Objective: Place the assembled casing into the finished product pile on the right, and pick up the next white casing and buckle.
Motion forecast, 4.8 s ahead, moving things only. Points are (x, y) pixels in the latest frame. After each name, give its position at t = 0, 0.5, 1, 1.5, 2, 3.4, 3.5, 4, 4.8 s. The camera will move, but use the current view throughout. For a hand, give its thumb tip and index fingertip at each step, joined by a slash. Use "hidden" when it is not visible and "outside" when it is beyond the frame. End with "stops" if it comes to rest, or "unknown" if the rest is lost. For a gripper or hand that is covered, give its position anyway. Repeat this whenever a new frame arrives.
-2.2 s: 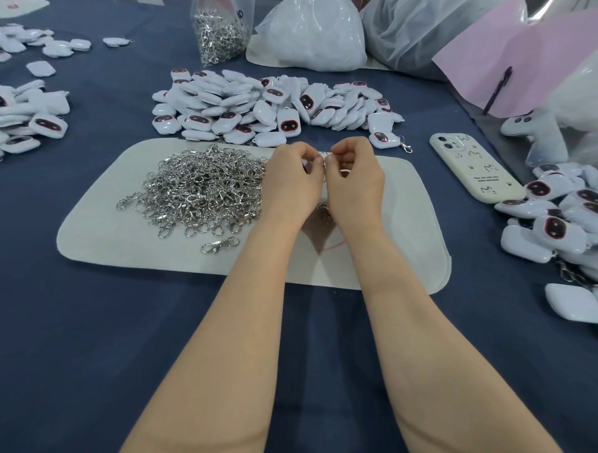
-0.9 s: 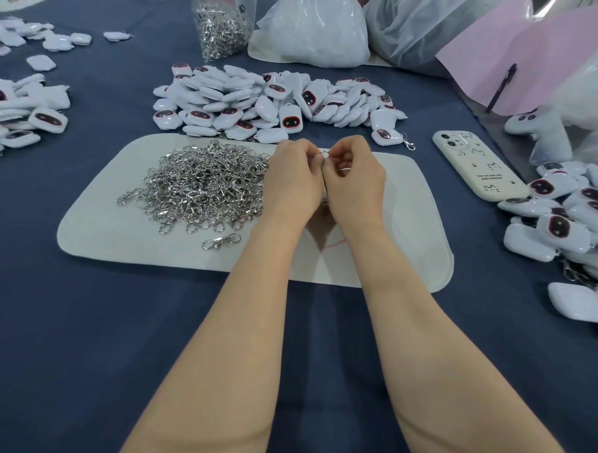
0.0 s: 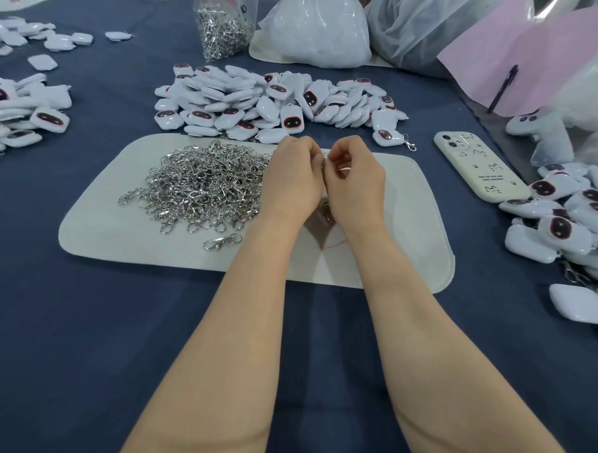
silver metal buckle with ring: (324, 158) (325, 169) (337, 160) (331, 162) (332, 167) (327, 152) stops
left hand: (315, 151)/(316, 154) (322, 154)/(326, 158) (328, 165)/(330, 144) (324, 168)/(327, 149) (316, 161)/(329, 135) (313, 145)/(317, 147) (314, 148)/(317, 146) (311, 152)/(313, 153) (316, 150)/(319, 154)
right hand: (331, 163)/(329, 155) (338, 161)/(332, 156) (340, 159)/(338, 153) (340, 159)/(336, 155) (344, 157)/(340, 152) (325, 154)/(329, 155) (329, 151)/(332, 153) (329, 156)/(329, 156) (336, 157)/(333, 154)

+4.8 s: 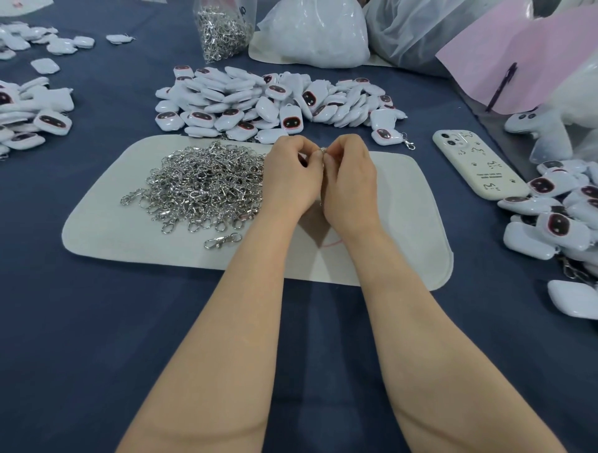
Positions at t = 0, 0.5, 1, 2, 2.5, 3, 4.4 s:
left hand: (314, 150)/(318, 153) (316, 159)/(314, 131) (318, 164)/(319, 148) (315, 169)/(317, 155) (303, 160)/(321, 142) (307, 157)/(308, 157) (316, 164)/(321, 140)
right hand: (334, 156)/(331, 153) (340, 159)/(336, 155) (336, 168)/(332, 160) (328, 167)/(326, 164) (337, 158)/(335, 158) (324, 162)/(326, 156) (334, 163)/(333, 161)

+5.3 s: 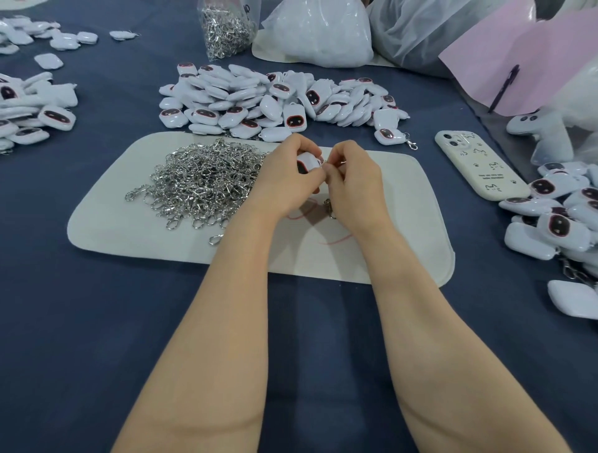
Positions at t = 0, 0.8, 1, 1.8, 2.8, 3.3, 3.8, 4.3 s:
white casing with dark red-rimmed face: (307, 163) (315, 157) (311, 154) (319, 157) (315, 156) (311, 151) (320, 150) (316, 130)
silver metal buckle with ring: (324, 163) (333, 149) (344, 161) (337, 146) (334, 154) (329, 150) (336, 141) (330, 151)
left hand: (320, 170)/(319, 153) (312, 153)/(307, 147) (310, 154)/(312, 138) (320, 152)/(320, 152) (318, 150)/(317, 149) (311, 146)/(321, 145) (317, 147)/(320, 144) (323, 133)/(319, 119)
right hand: (331, 169)/(328, 166) (341, 151)/(333, 144) (341, 155)/(330, 152) (337, 146)/(331, 139) (338, 143)/(332, 137) (331, 141)/(328, 133) (343, 139)/(336, 142) (333, 154)/(327, 154)

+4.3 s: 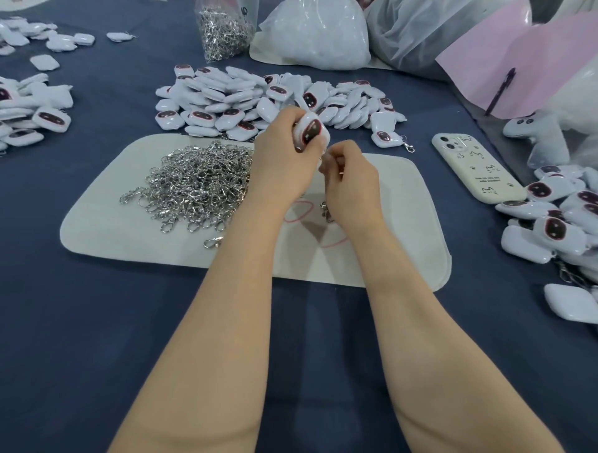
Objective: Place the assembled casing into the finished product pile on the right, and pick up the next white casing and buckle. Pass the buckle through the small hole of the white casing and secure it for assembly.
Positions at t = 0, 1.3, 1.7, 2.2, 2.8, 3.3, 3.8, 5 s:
white casing with dark red-rimmed face: (311, 133) (298, 138) (324, 130) outside (595, 200) outside hidden hidden
white casing with dark red-rimmed face: (293, 119) (293, 119) (293, 119) (293, 119) (293, 119) (293, 119) (283, 113) (274, 134)
left hand: (319, 135)/(315, 122) (302, 133)/(299, 119) (321, 123)/(309, 121) (582, 158)/(591, 182) (580, 197)/(565, 190) (379, 136)/(384, 126) (270, 108)/(273, 105) (273, 139)/(281, 143)
right hand: (329, 157)/(324, 157) (344, 152)/(342, 136) (344, 140)/(340, 140) outside outside (401, 142)/(395, 131) (290, 129)/(284, 118) (289, 178)/(286, 173)

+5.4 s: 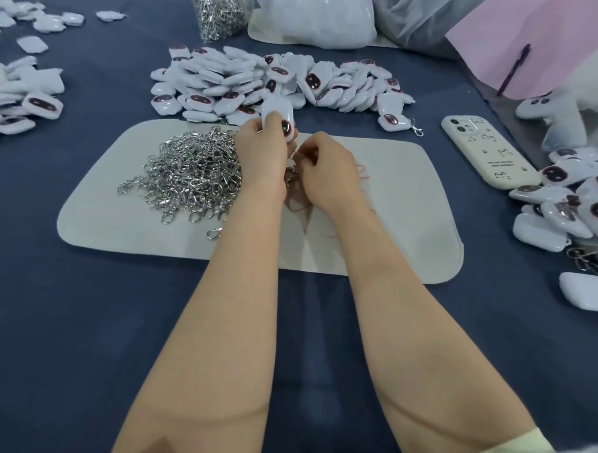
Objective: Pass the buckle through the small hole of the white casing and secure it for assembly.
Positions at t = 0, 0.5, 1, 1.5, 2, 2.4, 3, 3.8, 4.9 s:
white casing with dark red-rimmed face: (278, 117) (296, 129) (295, 127) (292, 129) (286, 124) (292, 131) (287, 120) stops
silver metal buckle with ring: (292, 171) (345, 129) (340, 123) (327, 121) (327, 131) (323, 123) (315, 132) stops
left hand: (276, 122)/(284, 123) (293, 126)/(290, 117) (328, 126)/(326, 135) (319, 126)/(320, 139) (308, 128)/(314, 131) (310, 119)/(314, 147) (307, 123)/(312, 131) (310, 129)/(314, 130) (307, 126)/(310, 128)
right hand: (301, 153)/(299, 153) (344, 133)/(344, 123) (341, 124)/(347, 120) (330, 124)/(333, 119) (337, 130)/(339, 127) (333, 123)/(338, 121) (322, 138)/(316, 119) (327, 131)/(329, 126) (322, 133)/(327, 127)

